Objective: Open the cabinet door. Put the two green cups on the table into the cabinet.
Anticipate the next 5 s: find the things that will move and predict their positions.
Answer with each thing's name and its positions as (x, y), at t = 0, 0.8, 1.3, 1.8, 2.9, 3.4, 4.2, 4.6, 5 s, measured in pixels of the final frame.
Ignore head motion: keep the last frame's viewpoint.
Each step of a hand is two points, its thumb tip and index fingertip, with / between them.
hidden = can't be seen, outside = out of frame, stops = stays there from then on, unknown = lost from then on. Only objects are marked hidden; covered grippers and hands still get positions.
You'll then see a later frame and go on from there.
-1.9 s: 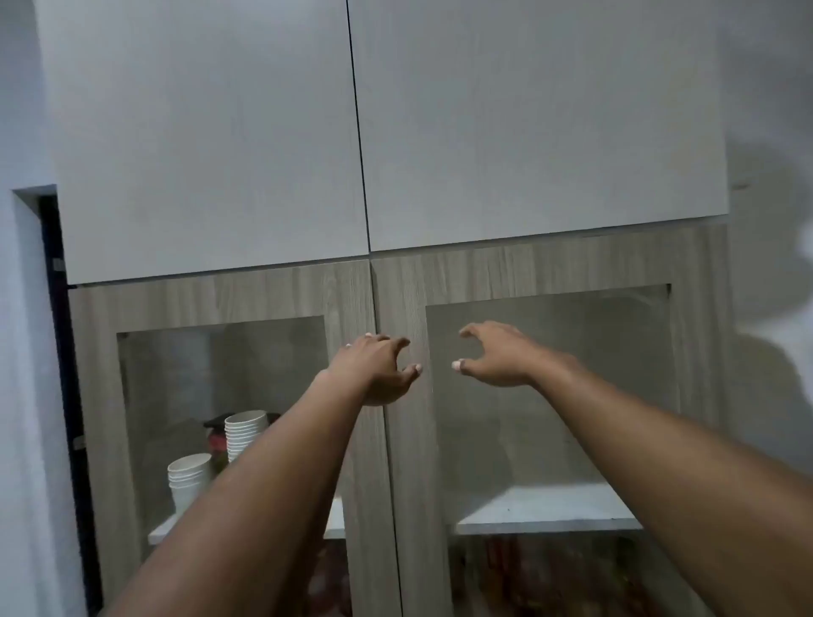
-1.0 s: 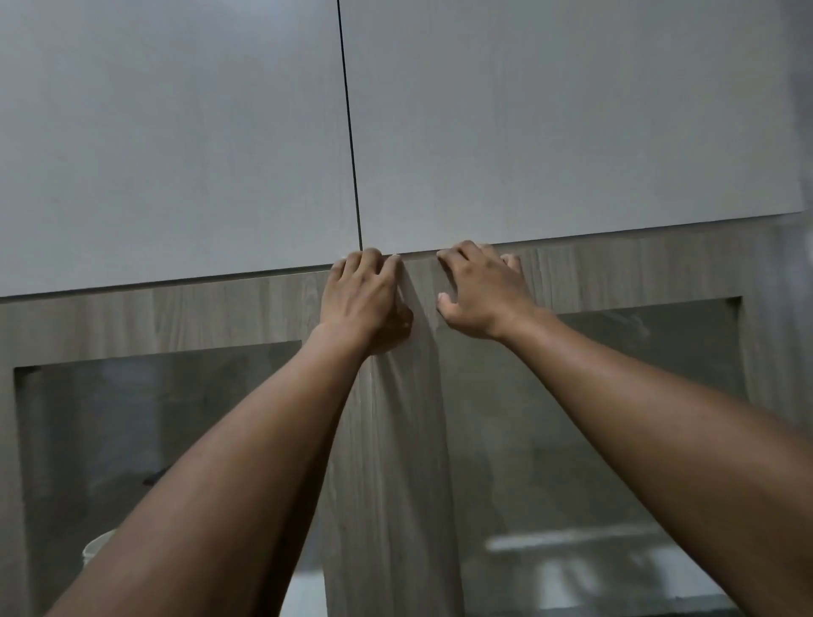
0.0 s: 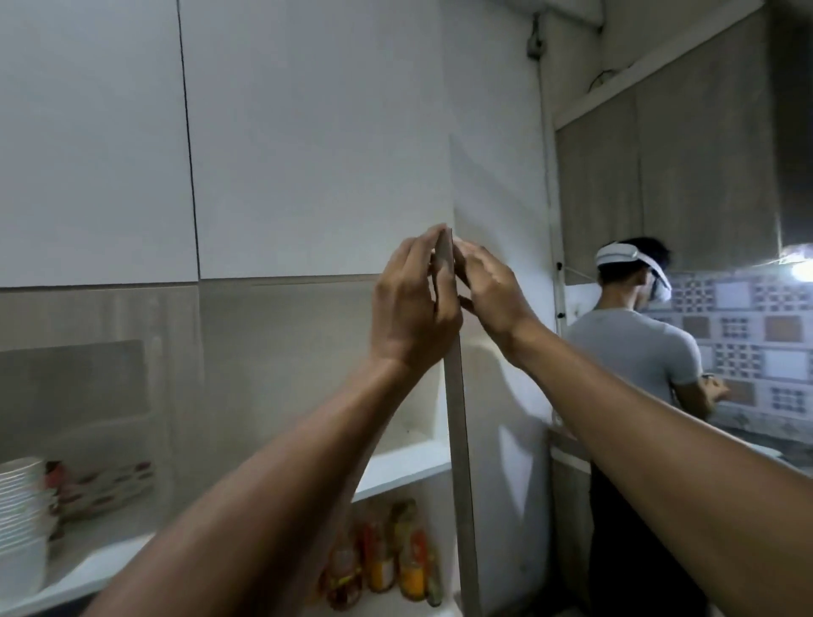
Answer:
wood-framed glass cabinet door: (457, 445) (600, 429) (589, 410) (598, 432) hidden hidden hidden hidden hidden
left hand: (436, 263)/(438, 231) (680, 330)/(675, 285) (704, 339)/(700, 302) (689, 350)/(682, 312) outside outside outside outside outside
right hand: (457, 245)/(439, 242) (689, 309)/(736, 248) (723, 326)/(751, 278) (716, 343)/(725, 297) outside outside outside outside outside

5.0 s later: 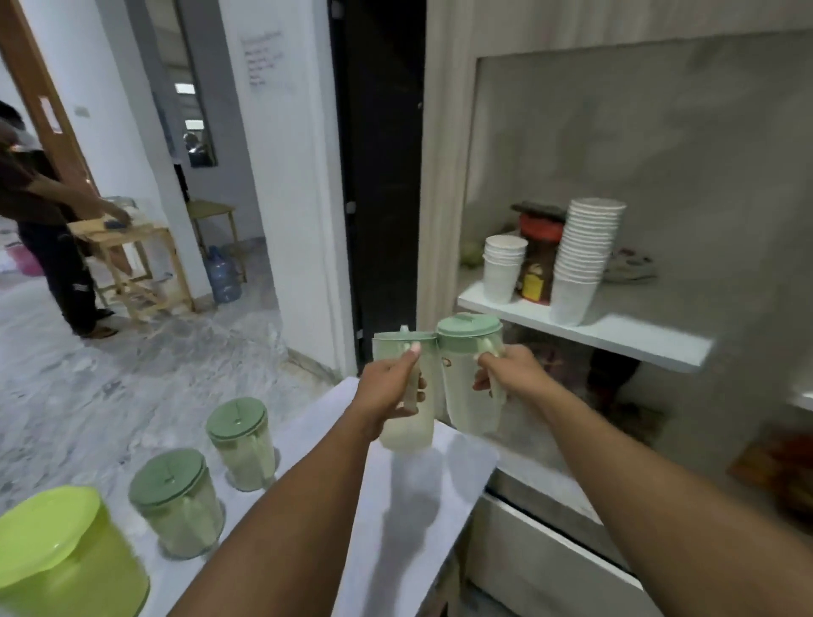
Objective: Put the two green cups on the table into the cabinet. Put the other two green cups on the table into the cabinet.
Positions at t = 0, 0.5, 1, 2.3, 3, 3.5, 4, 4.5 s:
green lidded cup: (471, 371) outside outside outside outside stops
green lidded cup: (405, 388) outside outside outside outside stops
left hand: (420, 346)/(424, 375) outside outside outside outside (492, 441)/(475, 441) (193, 526)/(163, 535) (216, 495)/(198, 526)
right hand: (482, 361)/(477, 365) outside outside outside outside (538, 418)/(535, 416) (272, 478)/(290, 460) (238, 463)/(260, 455)

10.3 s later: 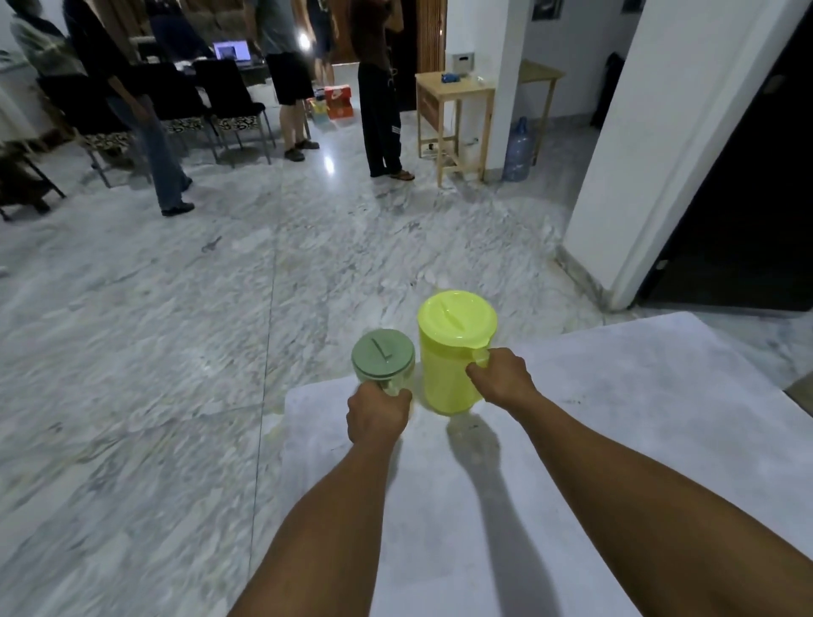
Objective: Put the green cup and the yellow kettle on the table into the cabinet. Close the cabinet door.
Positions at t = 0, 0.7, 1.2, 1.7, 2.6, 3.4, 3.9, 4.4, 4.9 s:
green lidded cup: (384, 369) (739, 517) hidden hidden hidden hidden hidden hidden hidden
yellow plastic kettle: (455, 351) outside hidden hidden hidden hidden hidden hidden hidden
left hand: (408, 390)/(386, 394) outside/(755, 560) unknown
right hand: (471, 368)/(478, 379) outside unknown

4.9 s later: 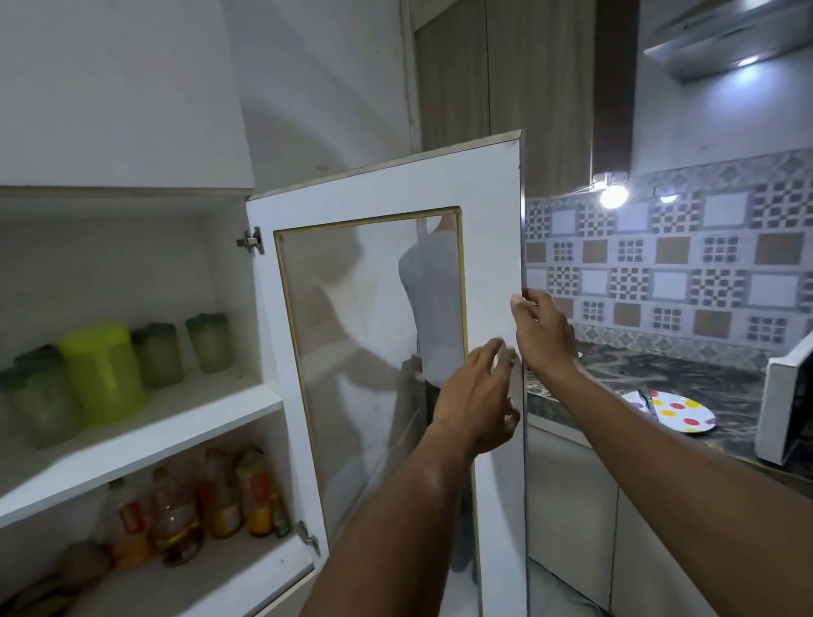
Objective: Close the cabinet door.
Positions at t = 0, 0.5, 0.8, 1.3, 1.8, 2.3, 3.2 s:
wood-framed glass cabinet door: (394, 394) (370, 419) (337, 437) (206, 472) (56, 489) (17, 444) (69, 390)
left hand: (516, 404)/(511, 342) (486, 394)/(480, 353) (434, 398)/(403, 353) (204, 450)/(166, 390) outside outside outside
right hand: (518, 295)/(514, 296) (517, 286)/(492, 327) (427, 309)/(409, 336) (210, 326)/(207, 359) outside/(4, 355) outside outside

